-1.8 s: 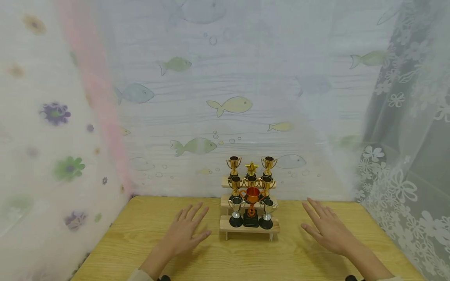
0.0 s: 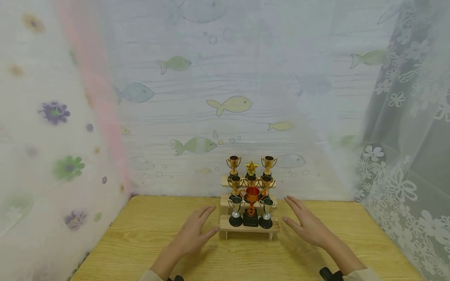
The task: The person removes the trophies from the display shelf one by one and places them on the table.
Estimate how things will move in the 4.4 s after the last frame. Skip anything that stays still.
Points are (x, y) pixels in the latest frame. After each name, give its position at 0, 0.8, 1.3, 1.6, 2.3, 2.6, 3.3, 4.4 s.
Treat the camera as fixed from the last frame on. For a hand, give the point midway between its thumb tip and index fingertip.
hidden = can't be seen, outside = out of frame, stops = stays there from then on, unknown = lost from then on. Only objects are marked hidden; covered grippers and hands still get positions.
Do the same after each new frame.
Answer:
left hand: (216, 216) (225, 216) (228, 216) (232, 215) (238, 216) (238, 216) (238, 216) (234, 215)
right hand: (281, 206) (273, 203) (269, 201) stops

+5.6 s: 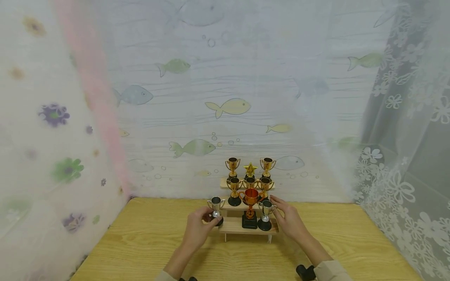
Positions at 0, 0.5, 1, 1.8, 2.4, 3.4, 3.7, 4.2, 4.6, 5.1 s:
small silver trophy: (217, 212) (211, 210) (206, 209) (200, 207) (199, 202) (201, 205) stops
left hand: (218, 217) (213, 216) (208, 213) (201, 210) (200, 204) (202, 208) (201, 209) (202, 210) (199, 211) (197, 217)

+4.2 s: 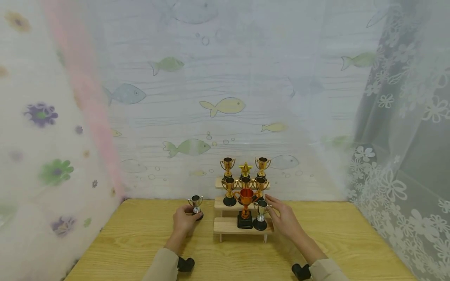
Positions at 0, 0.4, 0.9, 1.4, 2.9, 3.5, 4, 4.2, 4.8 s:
left hand: (197, 211) (194, 212) (192, 218) (197, 219) (225, 218) (235, 218) (242, 218) (245, 218) (247, 218)

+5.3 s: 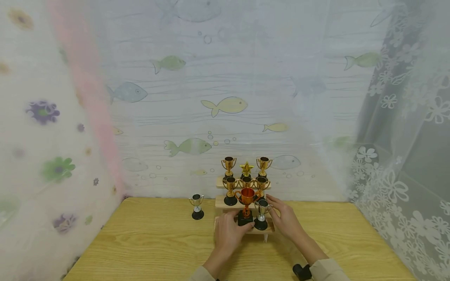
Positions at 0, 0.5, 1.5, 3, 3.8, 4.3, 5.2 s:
red-bronze trophy with square base: (246, 208) (245, 208) (242, 207) (225, 206) (209, 207) (203, 209) (183, 204)
left hand: (247, 216) (247, 217) (243, 217) (227, 215) (211, 216) (205, 218) (185, 213)

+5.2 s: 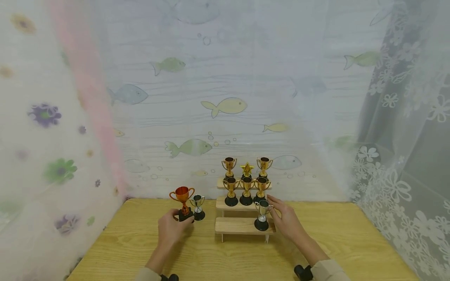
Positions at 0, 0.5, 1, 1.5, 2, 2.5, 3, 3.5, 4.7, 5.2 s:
left hand: (186, 214) (181, 215) (180, 216) (180, 217) (179, 218) (181, 222) (197, 223) (218, 223) (255, 221) (261, 218)

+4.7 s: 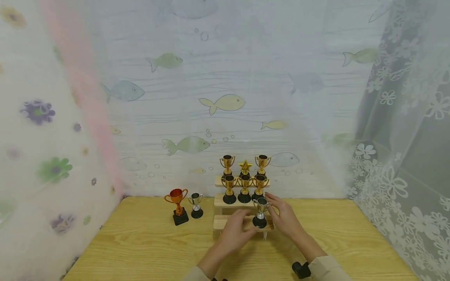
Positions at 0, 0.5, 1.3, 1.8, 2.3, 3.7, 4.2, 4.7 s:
small silver trophy: (260, 213) (260, 212) (261, 213) (261, 213) (259, 213) (234, 212) (223, 212) (213, 213)
left hand: (254, 219) (259, 215) (263, 215) (263, 215) (261, 215) (236, 213) (223, 213) (214, 215)

